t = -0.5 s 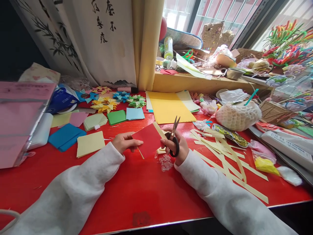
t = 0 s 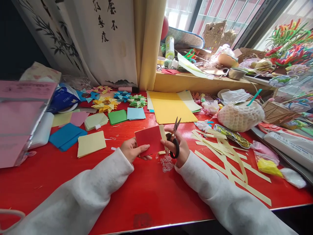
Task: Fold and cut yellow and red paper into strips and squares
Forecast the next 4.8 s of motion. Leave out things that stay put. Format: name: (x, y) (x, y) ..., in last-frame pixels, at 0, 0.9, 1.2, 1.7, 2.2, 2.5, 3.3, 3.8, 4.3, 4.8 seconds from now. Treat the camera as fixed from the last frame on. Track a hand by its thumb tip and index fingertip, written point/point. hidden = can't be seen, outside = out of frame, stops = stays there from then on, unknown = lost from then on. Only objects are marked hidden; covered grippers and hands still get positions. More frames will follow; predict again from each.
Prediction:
red paper square stacked with pale yellow paper: (150, 140) (133, 127) (138, 133) (138, 134) (138, 134) (139, 135) (138, 136) (140, 137) (141, 139) (142, 141)
black-handled scissors: (174, 138) (165, 150) (164, 152) stops
left hand: (152, 145)/(148, 142) (138, 130)/(136, 130) (145, 136)/(143, 136) (143, 139)/(142, 137) (144, 138)/(142, 137) (145, 138)/(143, 139) (146, 139)/(144, 141) (147, 142)/(145, 143) (148, 143)/(145, 144) (148, 145)/(147, 145)
right hand: (163, 141)/(165, 131) (155, 154)/(155, 154) (154, 156)/(154, 157) (154, 155)/(156, 158) stops

